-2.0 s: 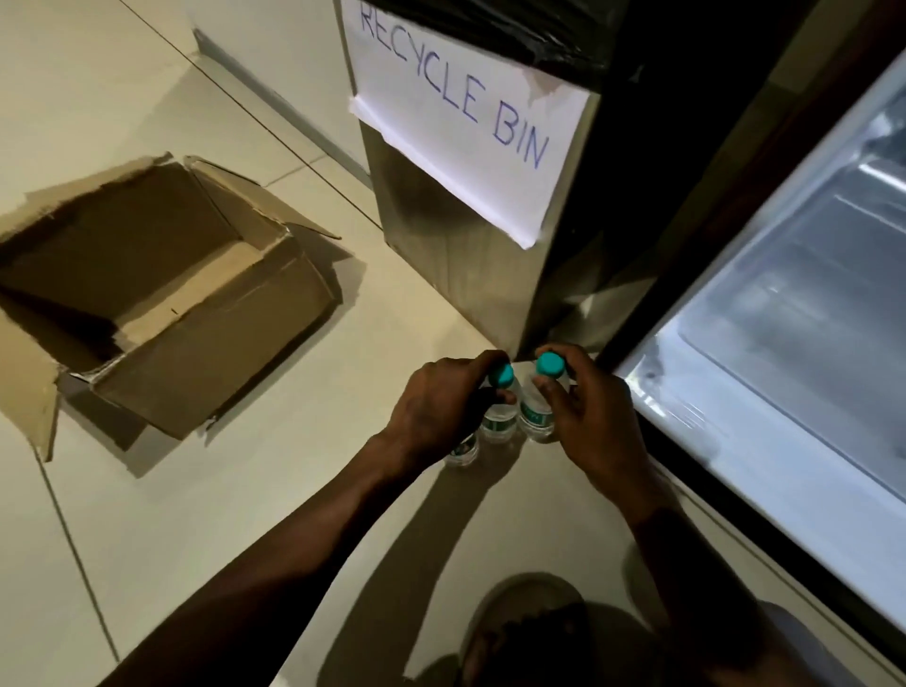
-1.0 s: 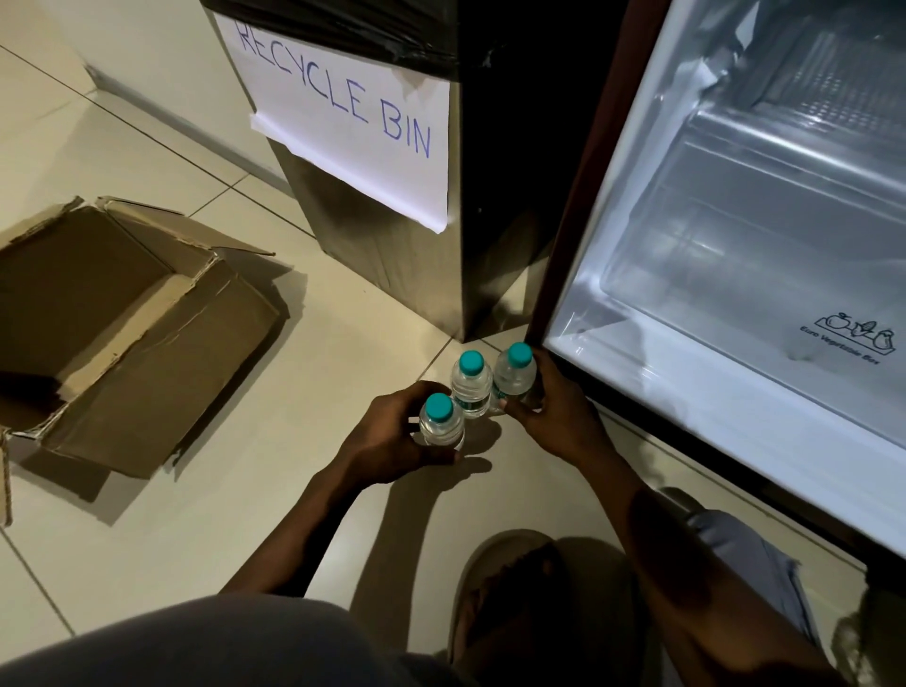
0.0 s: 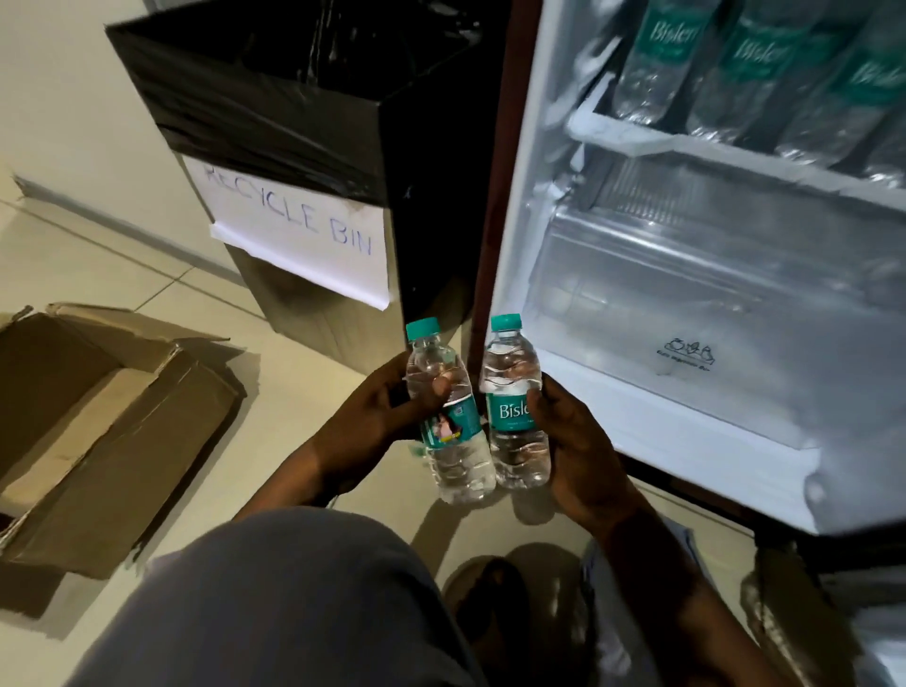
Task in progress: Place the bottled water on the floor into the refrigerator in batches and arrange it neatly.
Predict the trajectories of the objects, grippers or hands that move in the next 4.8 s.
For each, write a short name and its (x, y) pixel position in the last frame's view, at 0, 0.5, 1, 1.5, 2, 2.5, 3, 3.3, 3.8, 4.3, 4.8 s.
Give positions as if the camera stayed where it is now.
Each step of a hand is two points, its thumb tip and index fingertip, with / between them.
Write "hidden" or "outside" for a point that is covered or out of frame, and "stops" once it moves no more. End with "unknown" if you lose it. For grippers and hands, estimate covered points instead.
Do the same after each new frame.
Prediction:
small water bottle with teal cap: (514, 405) (625, 292) outside outside outside outside outside outside hidden hidden hidden
small water bottle with teal cap: (449, 414) (530, 285) outside outside outside outside outside outside outside outside outside
left hand: (451, 381)/(452, 366) (526, 206)/(584, 223) outside outside outside outside outside outside outside outside outside
right hand: (520, 395)/(499, 371) (655, 279)/(621, 240) outside unknown

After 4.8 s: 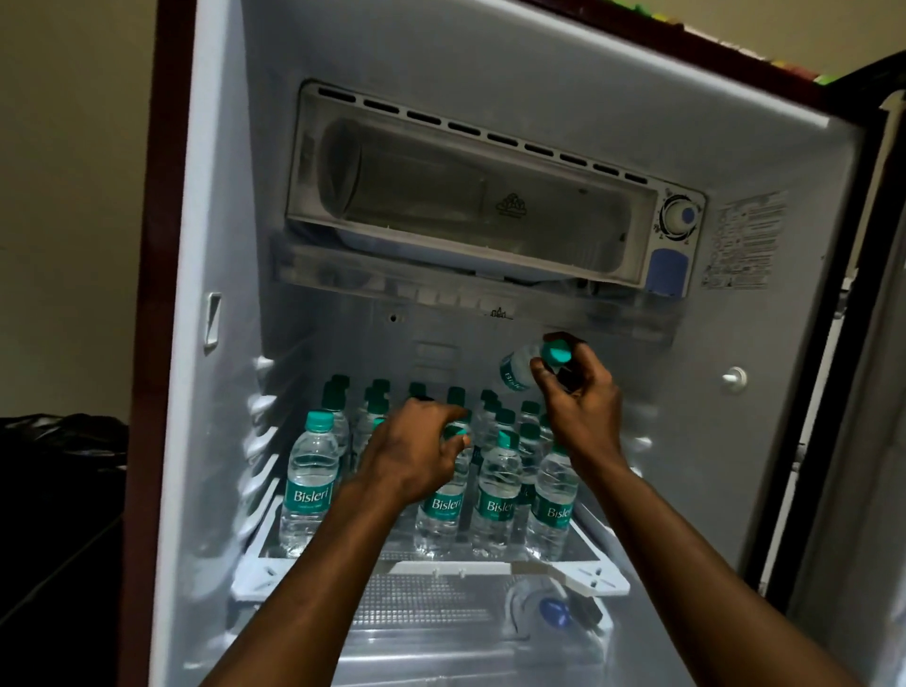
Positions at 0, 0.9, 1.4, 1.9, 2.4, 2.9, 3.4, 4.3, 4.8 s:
small water bottle with teal cap: (529, 365) (515, 380) hidden hidden hidden hidden hidden hidden hidden
left hand: (469, 428)/(466, 400) (496, 410)/(478, 418) (499, 433)/(480, 406) (492, 429)/(472, 404) (475, 405)/(456, 352) (293, 589)/(292, 498) outside outside outside
right hand: (533, 362)/(547, 337) (510, 358)/(521, 351) unknown

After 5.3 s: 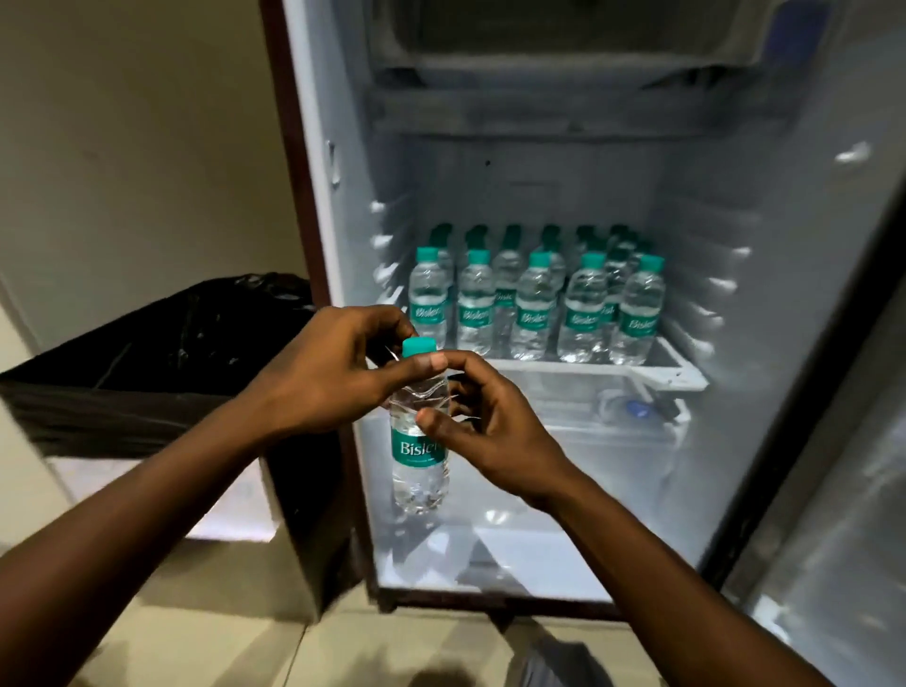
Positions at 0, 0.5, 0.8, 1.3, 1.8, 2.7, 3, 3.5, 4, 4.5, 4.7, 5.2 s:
small water bottle with teal cap: (419, 432) (530, 291) (512, 198) (506, 213) (500, 248) (504, 293) stops
left hand: (448, 352)/(428, 354) (503, 232)/(487, 253) (474, 248)/(474, 226) (472, 269)/(476, 241) (471, 271)/(472, 240) (472, 287)/(468, 243) (478, 287)/(473, 243) (481, 285)/(473, 244) (478, 291)/(468, 240) (476, 296)/(469, 242) stops
right hand: (429, 409)/(434, 361) (531, 272)/(553, 231) (497, 196)/(524, 145) (492, 199)/(513, 176) (482, 226)/(497, 221) (486, 270)/(504, 262) (488, 248)/(510, 252) (523, 260)/(530, 255) (571, 246)/(574, 234) (584, 279)/(582, 252) (600, 252)/(610, 229) (632, 283)/(636, 249)

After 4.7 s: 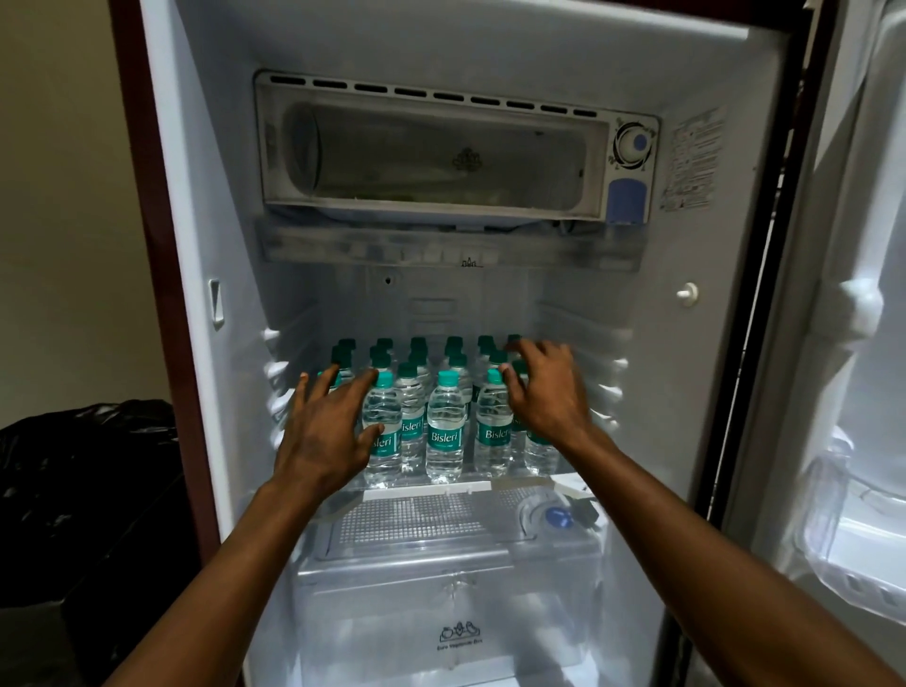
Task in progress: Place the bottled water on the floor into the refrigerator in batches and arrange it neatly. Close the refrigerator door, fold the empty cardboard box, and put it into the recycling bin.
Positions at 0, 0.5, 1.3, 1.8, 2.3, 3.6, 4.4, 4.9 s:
maroon refrigerator door: (835, 397) (835, 397) (835, 397) (835, 397) (835, 397) (835, 397) (835, 397) outside
left hand: (385, 423)/(373, 365) (385, 424)/(373, 365) (385, 435)/(371, 366) (367, 469)/(345, 407) (340, 482)/(340, 434) unknown
right hand: (504, 368)/(510, 346) (536, 395)/(535, 362) (489, 449)/(537, 399) (367, 500)/(402, 433) (358, 450)/(398, 389) unknown

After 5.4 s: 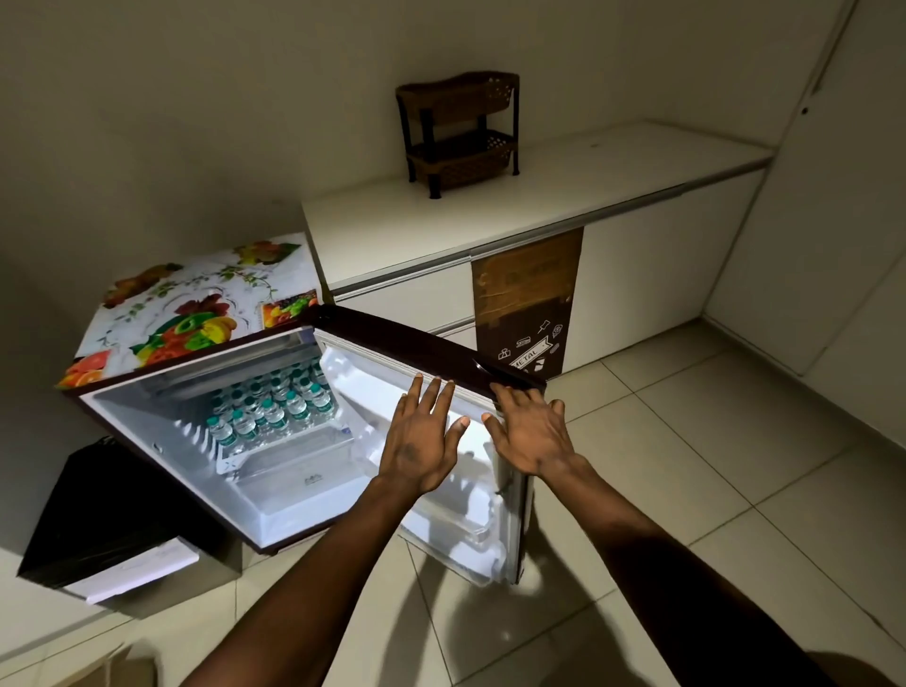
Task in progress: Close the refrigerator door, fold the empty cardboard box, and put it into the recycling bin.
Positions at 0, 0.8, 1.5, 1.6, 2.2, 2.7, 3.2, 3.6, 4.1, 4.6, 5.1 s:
maroon refrigerator door: (442, 439) (328, 480) (262, 468) (258, 462) (265, 420) (277, 407) (428, 454) stops
cardboard box: (106, 670) (106, 670) (106, 670) (106, 670) (106, 670) (106, 670) (106, 670) (106, 670) (106, 670) (106, 670) outside
left hand: (462, 414)/(448, 380) (291, 532)/(287, 486) (137, 524)/(119, 484) (120, 496)/(109, 470) (92, 414)/(78, 394) (103, 411)/(76, 384) (31, 450)/(5, 430) outside outside outside outside
right hand: (489, 413)/(496, 380) (297, 511)/(281, 478) (122, 464)/(127, 440) (124, 452)/(116, 430) (100, 416)/(101, 378) (102, 410)/(111, 370) (32, 450)/(44, 410) outside outside outside outside

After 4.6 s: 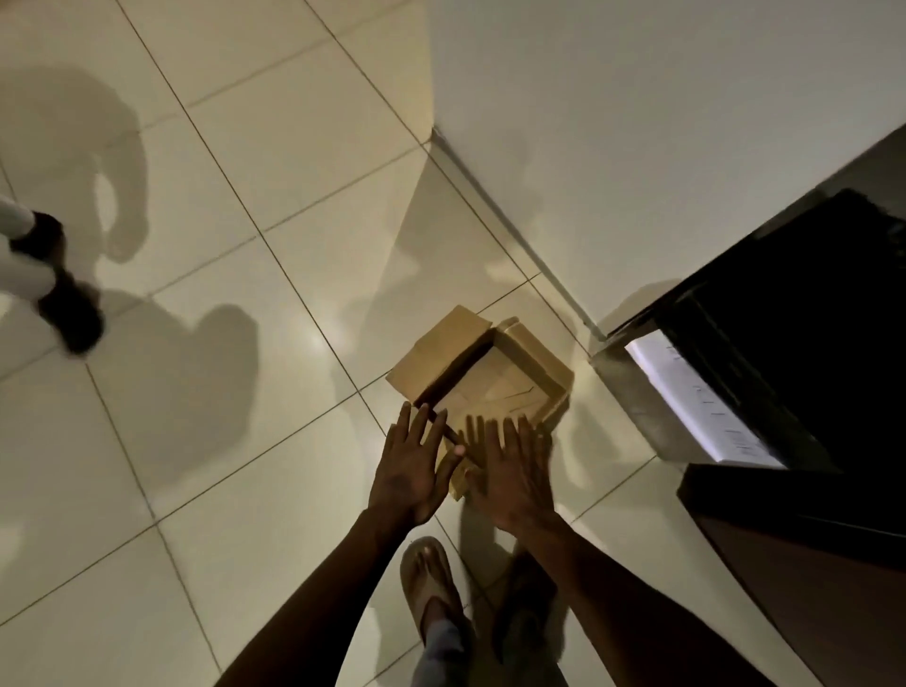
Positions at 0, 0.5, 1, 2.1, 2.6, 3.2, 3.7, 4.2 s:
cardboard box: (484, 390) (484, 390) (476, 389) (578, 441) (656, 433) outside outside outside
left hand: (457, 445)/(441, 407) (434, 437)/(421, 416) (404, 389)/(406, 400) (619, 420)/(594, 393) (616, 412)/(623, 368) outside outside outside
right hand: (466, 464)/(490, 420) (449, 456)/(458, 441) (475, 436)/(480, 425) (613, 457)/(633, 402) (745, 415)/(760, 404) outside outside outside

